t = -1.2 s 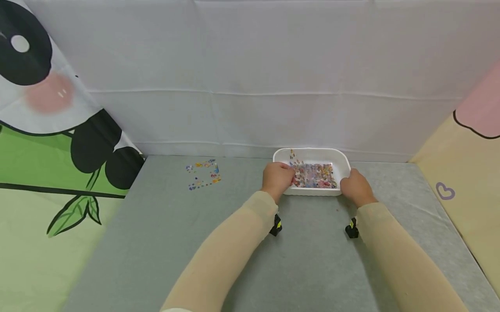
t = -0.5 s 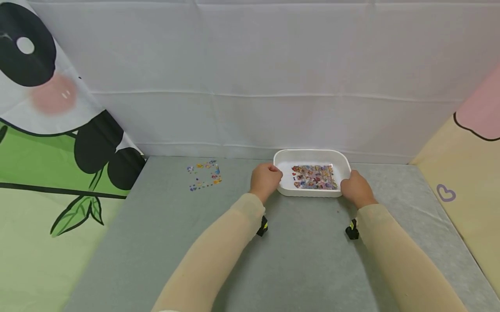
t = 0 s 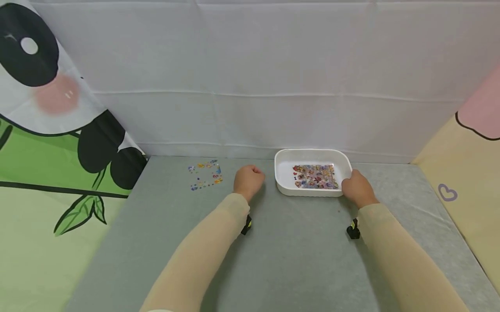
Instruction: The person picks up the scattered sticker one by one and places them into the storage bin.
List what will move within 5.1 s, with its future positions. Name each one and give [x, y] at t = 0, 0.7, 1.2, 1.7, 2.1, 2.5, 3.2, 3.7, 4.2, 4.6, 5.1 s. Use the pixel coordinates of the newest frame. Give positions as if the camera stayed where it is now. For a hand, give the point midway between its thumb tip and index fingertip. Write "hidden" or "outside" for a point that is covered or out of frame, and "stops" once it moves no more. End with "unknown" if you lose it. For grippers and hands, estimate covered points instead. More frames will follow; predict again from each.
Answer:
left hand: [254, 177] [217, 178] [201, 184] [189, 186] [191, 187] [191, 185] [189, 188] [189, 188] [189, 188] [189, 187] [187, 183]

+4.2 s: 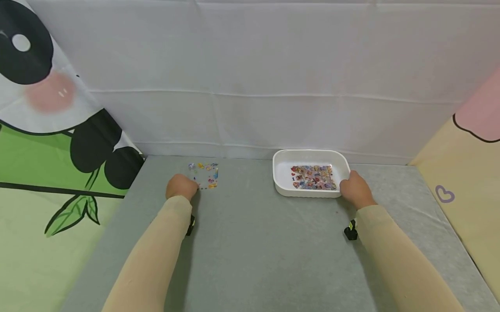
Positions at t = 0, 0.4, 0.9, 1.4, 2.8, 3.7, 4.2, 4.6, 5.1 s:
clear sticker sheet with colorful border: [203, 176] [207, 175] [210, 176] [210, 175] [222, 169] [253, 166] [271, 162] [286, 162] [296, 165]
left hand: [186, 189] [186, 187] [184, 183] [189, 181] [201, 174] [235, 172] [251, 170] [265, 169] [276, 169]

